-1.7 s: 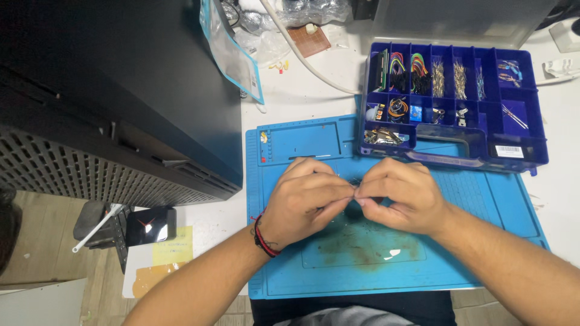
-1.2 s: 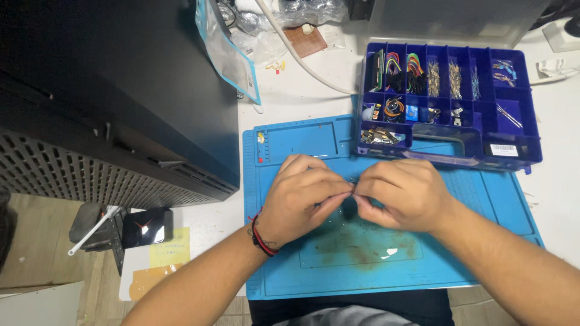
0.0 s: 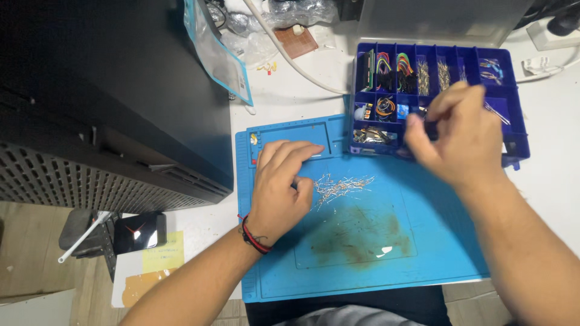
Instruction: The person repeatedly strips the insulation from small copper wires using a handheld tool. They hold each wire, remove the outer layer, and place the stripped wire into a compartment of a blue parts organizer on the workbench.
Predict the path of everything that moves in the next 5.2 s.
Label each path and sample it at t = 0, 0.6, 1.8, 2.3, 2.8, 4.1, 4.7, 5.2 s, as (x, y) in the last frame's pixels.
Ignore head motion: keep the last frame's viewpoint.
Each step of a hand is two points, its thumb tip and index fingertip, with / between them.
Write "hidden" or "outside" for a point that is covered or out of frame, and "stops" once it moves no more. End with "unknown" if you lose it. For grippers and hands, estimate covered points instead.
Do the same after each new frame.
small resistor with wire leads: hidden hidden (336, 181) (341, 185) (344, 189) stops
left hand: (294, 179)/(319, 150) (306, 189)/(302, 186) (327, 182)/(323, 184) (336, 186)/(337, 183) (338, 188)/(339, 185) (337, 187)/(341, 186) (340, 190)/(340, 183) (344, 191)/(343, 186)
right hand: (413, 117)/(443, 110) (343, 193)/(343, 183) (344, 187)/(343, 180) (348, 185)/(345, 186) (350, 188)/(347, 189) (348, 187)/(346, 191) (344, 197)/(343, 156) (344, 190)/(345, 186)

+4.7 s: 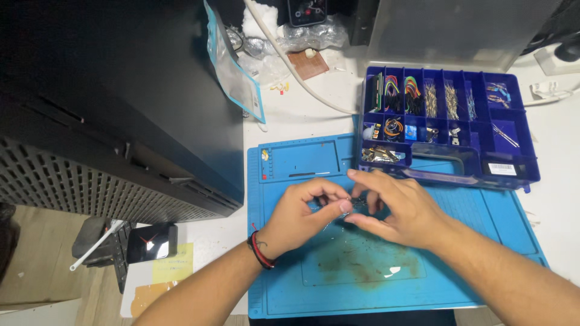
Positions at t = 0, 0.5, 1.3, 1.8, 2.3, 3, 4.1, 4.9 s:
small resistor with wire leads: (350, 203) (353, 206) (355, 210) (429, 120) hidden hidden hidden hidden
left hand: (348, 206)/(348, 200) (352, 208)/(351, 203) (352, 212)/(355, 213) (346, 202)/(349, 185) (344, 199)/(345, 186) (313, 181)/(316, 179) (307, 204)/(304, 204) (341, 199)/(346, 196)
right hand: (352, 213)/(351, 174) (352, 207)/(353, 203) (351, 209)/(351, 208) (430, 123)/(439, 131) (492, 98)/(496, 76) (461, 113)/(462, 80) (370, 189)/(358, 179) (353, 198)/(354, 196)

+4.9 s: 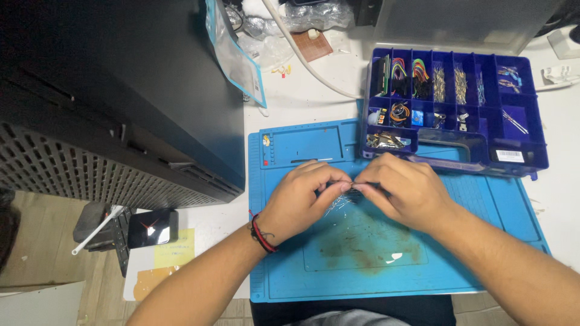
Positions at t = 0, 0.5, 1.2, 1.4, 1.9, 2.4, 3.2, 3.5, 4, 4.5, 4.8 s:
left hand: (345, 185)/(351, 183) (344, 181)/(349, 177) (344, 185)/(351, 184) (342, 183)/(350, 182) (342, 181)/(348, 178) (348, 188)/(356, 184) (346, 185)/(348, 181) (346, 187)/(349, 184) (352, 190)/(347, 187) (356, 195)/(360, 178) (354, 191)/(360, 188)
right hand: (357, 185)/(358, 182) (357, 185)/(359, 179) (358, 183)/(355, 184) (359, 182)/(357, 184) (369, 181)/(374, 169) (359, 186)/(357, 188) (363, 187)/(361, 187) (358, 187)/(358, 186) (361, 191)/(363, 191) stops

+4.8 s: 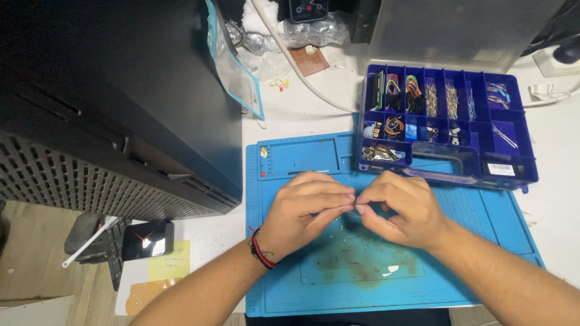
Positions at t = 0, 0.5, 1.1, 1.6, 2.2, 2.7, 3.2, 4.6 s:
small resistor with wire leads: (354, 204) (357, 208) (430, 130) hidden hidden hidden hidden hidden
small resistor with wire leads: hidden hidden hidden hidden hidden hidden (348, 201) (355, 213)
left hand: (349, 203)/(355, 201) (352, 208)/(358, 205) (344, 195)/(347, 179) (342, 193)/(339, 165) (324, 198)/(339, 182) (333, 197)/(325, 200) (343, 199)/(341, 199) (350, 209)/(352, 208)
right hand: (357, 203)/(358, 204) (353, 211)/(359, 209) (434, 131)/(436, 131) (482, 94)/(496, 81) (374, 192)/(369, 184) (361, 202)/(356, 199) (355, 205)/(356, 201) (355, 216)/(358, 215)

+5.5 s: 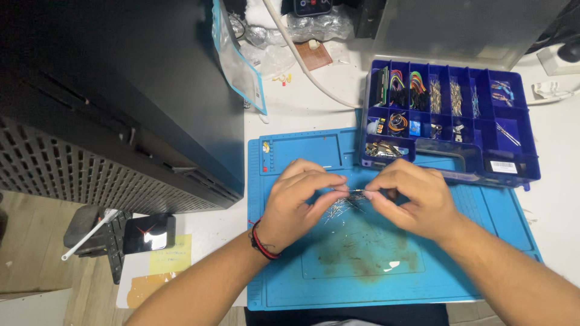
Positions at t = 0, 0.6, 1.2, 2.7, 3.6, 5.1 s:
small resistor with wire leads: (356, 191) (476, 80) hidden hidden hidden hidden
left hand: (346, 192)/(346, 181) (324, 171)/(326, 168) (304, 159)/(309, 162) (348, 198)/(352, 196) (348, 195)/(353, 194) (347, 192)/(346, 184)
right hand: (367, 190)/(369, 192) (482, 87)/(490, 99) (402, 142)/(405, 131) (360, 192)/(356, 193) (357, 195)/(354, 191) (361, 185)/(360, 186)

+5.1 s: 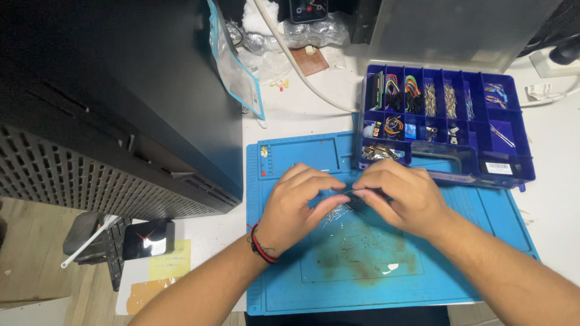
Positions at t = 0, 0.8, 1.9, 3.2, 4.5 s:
left hand: (344, 195)/(344, 187) (318, 179)/(336, 172) (328, 203)/(322, 205) (348, 204)/(353, 202) (351, 207)/(353, 207)
right hand: (358, 187)/(357, 189) (437, 97)/(455, 91) (346, 210)/(347, 198) (355, 205)/(353, 204) (355, 213)/(355, 211)

